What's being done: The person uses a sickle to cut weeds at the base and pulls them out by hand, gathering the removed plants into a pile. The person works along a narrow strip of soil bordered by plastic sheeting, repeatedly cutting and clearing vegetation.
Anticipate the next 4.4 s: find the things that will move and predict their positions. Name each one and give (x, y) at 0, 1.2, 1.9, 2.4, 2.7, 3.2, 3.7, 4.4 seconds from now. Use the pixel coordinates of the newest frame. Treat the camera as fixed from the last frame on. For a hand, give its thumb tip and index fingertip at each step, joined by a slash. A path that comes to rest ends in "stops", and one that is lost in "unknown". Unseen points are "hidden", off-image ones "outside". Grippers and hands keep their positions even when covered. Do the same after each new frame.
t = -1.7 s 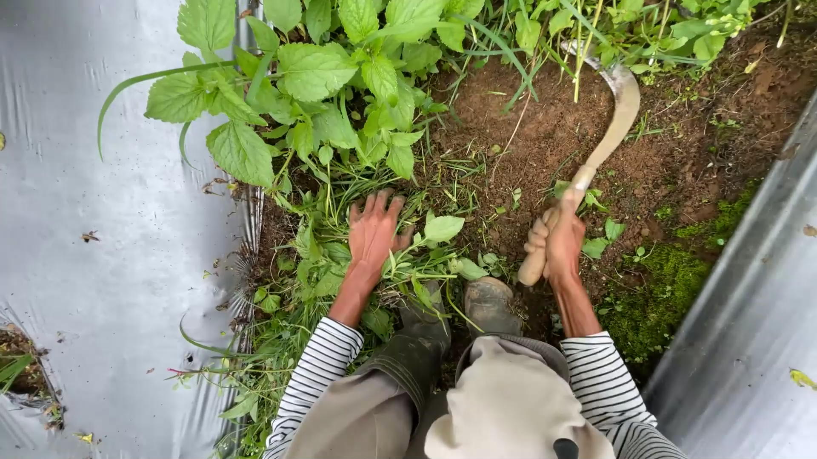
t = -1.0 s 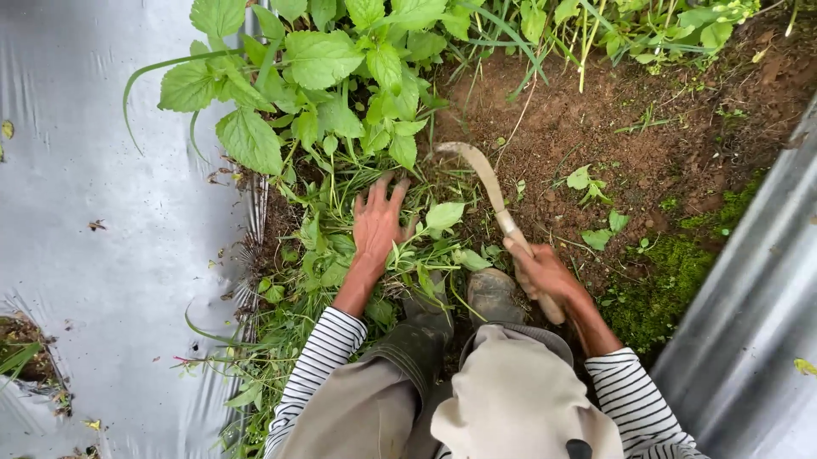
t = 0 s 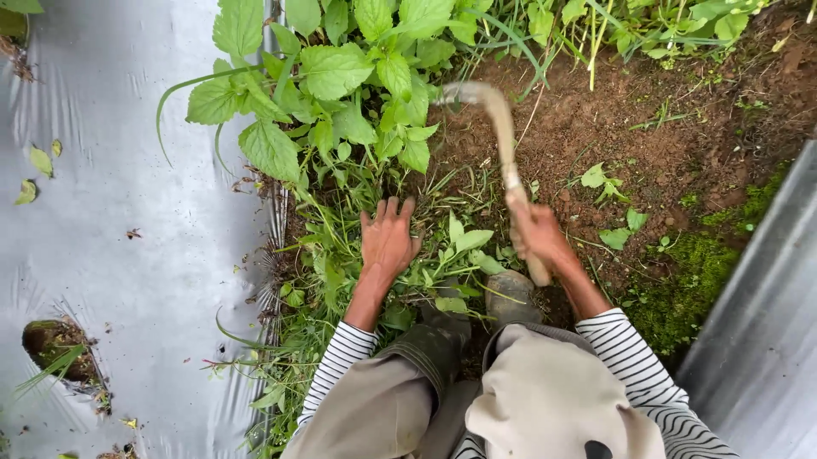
curved sickle with wooden handle: (508, 163) (549, 132) (501, 157) (510, 159) (510, 156) (554, 127) (534, 138) (526, 123)
right hand: (512, 199)/(510, 225) (527, 171)/(516, 196) (509, 203)/(509, 226) (514, 200)/(515, 225) (512, 196)/(509, 221) (537, 172)/(527, 196) (526, 178)/(515, 204) (516, 162)/(504, 190)

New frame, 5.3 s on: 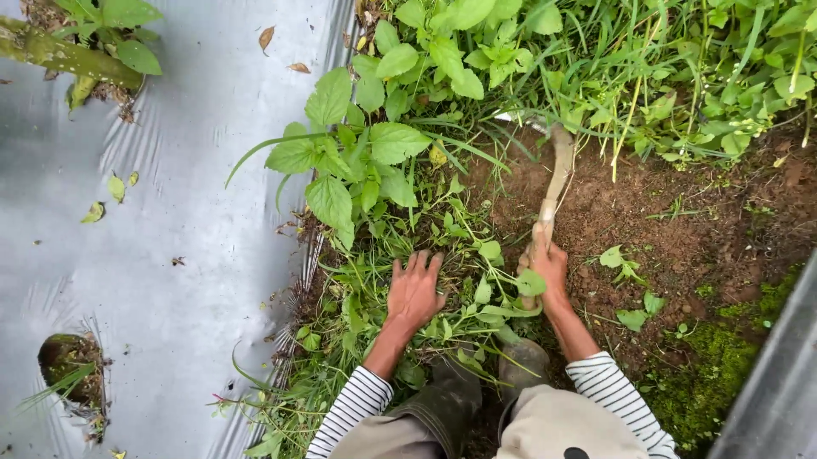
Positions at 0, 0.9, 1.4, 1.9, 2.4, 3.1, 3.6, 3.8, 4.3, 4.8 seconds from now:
curved sickle with wooden handle: (553, 198) (513, 205) (539, 144) (506, 174) (498, 190) (492, 172) (489, 197) (536, 144) (515, 139) (487, 187)
right hand: (540, 229)/(526, 250) (505, 240)/(502, 266) (519, 174)/(510, 198) (494, 212)/(487, 232) (491, 222)/(485, 244) (487, 197)/(480, 221) (489, 228)/(487, 253) (522, 172)/(508, 194) (503, 173)/(500, 191) (481, 208)/(478, 233)

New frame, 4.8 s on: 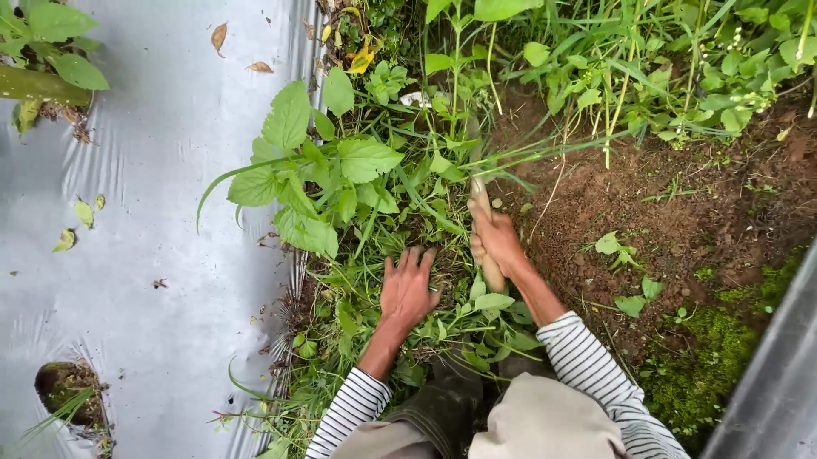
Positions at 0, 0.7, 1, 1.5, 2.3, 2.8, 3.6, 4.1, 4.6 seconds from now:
curved sickle with wooden handle: (477, 181) (599, 204) (527, 152) (540, 219) (494, 153) (525, 171) (489, 174) (477, 231) (474, 212)
bunch of cut leafy weeds and grass: (421, 297) (421, 297) (421, 297) (421, 251) (367, 199) (369, 200) (368, 236) (367, 262) (370, 250)
left hand: (441, 288)/(434, 250) (459, 119)/(483, 78) (421, 100)/(441, 127) (441, 205)/(445, 190) (392, 155)/(384, 147) (386, 165)/(383, 157) (380, 196)/(382, 184) (396, 214)/(392, 193) (390, 201)/(376, 198)
right hand: (472, 204)/(471, 231) (560, 254)/(557, 263) (518, 198)/(527, 206) (526, 274)/(538, 290) (468, 212)/(468, 212) (482, 231)/(481, 229) (460, 243)/(462, 247) (485, 284)/(489, 298) (476, 276)/(478, 279)

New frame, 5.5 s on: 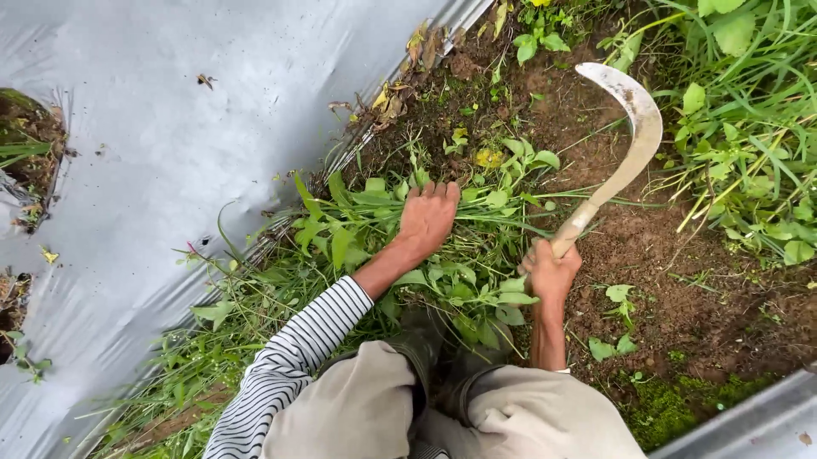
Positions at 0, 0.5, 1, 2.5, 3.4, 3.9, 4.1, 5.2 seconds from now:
curved sickle with wooden handle: (603, 195) (560, 187) (606, 223) (535, 217) (597, 207) (526, 288) (501, 282) (732, 336)
bunch of cut leafy weeds and grass: (424, 229) (423, 215) (450, 222) (429, 241) (429, 251) (424, 251) (405, 250) (413, 184)
left hand: (442, 205)/(446, 188) (449, 173)/(448, 162) (472, 220)/(502, 162) (450, 203)/(445, 172) (472, 221)/(461, 205) (441, 238)/(454, 211) (421, 257)/(415, 210) (480, 251)/(491, 228)
right hand: (534, 244)/(536, 242) (509, 241)/(512, 249) (567, 244)/(550, 265) (538, 242)/(533, 271) (579, 232)/(559, 252) (524, 297)/(525, 323) (502, 309)/(502, 329) (670, 355)/(660, 367)

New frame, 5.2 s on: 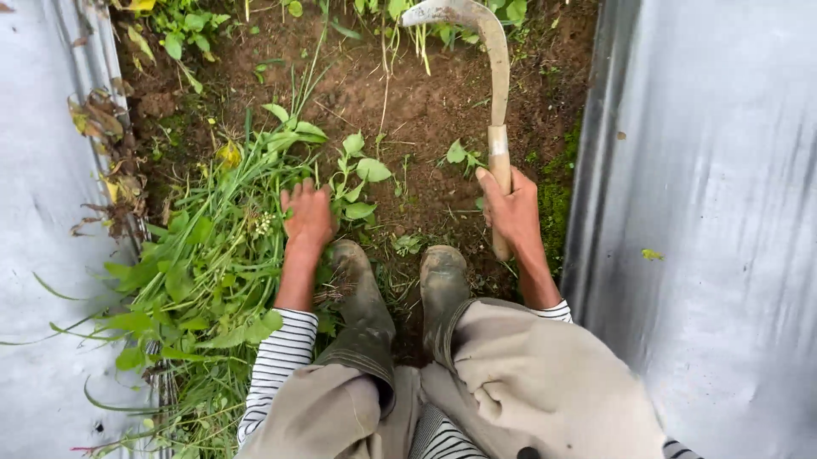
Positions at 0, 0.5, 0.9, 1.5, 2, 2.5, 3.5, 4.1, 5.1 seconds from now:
curved sickle with wooden handle: (498, 121) (584, 109) (576, 105) (587, 99) outside outside outside (485, 51) (539, 3)
left hand: (339, 223)/(328, 200) (377, 178)/(359, 141) (473, 118)/(476, 115) (479, 33)/outside outside (393, 48)/(404, 58) (371, 34)/outside (352, 56)/(362, 45) outside
right hand: (479, 174)/(484, 188) (548, 164)/(552, 176) (543, 159)/(551, 165) (550, 143)/(559, 162) (522, 30)/(530, 55) (490, 24)/(493, 38) outside/(465, 37) (487, 83)/(490, 117) (521, 44)/(513, 72)

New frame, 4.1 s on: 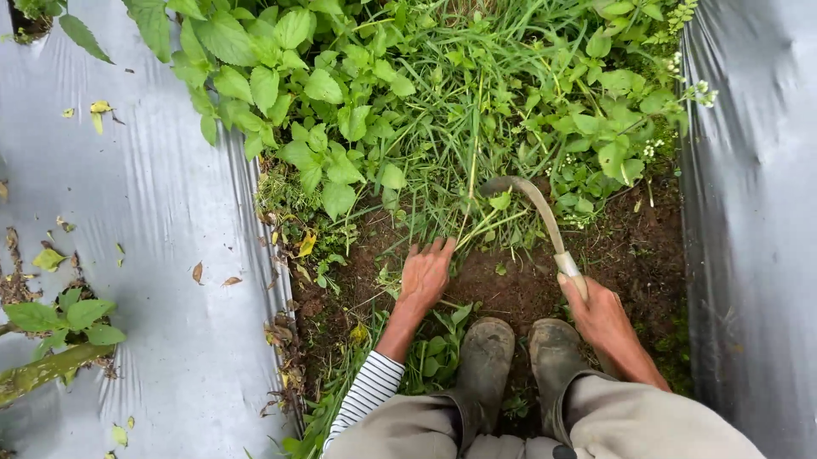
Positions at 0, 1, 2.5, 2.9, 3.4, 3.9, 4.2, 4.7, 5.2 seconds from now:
curved sickle with wooden handle: (559, 249) (603, 219) (572, 237) (597, 234) (547, 253) (555, 251) (592, 252) (736, 299) (707, 249)
flowering weed with large root ball: (581, 115) (581, 115) (581, 115) (472, 179) (417, 179) (404, 165) (406, 147) (412, 173) (412, 182)
left hand: (442, 258)/(450, 246) (507, 163)/(468, 129) (413, 258)/(410, 257) (459, 203)/(438, 214) (408, 217)/(380, 198) (421, 218)/(385, 188) (426, 158)/(405, 175) (423, 181)/(427, 208) (433, 202)/(417, 214)
right hand: (563, 282)/(573, 305) (591, 257)/(587, 277) (565, 272)/(567, 291) (581, 273)/(584, 287) (552, 298)/(568, 284) (552, 297)/(574, 323) (562, 282)/(572, 298) (622, 275)/(626, 302) (593, 277)/(590, 290)

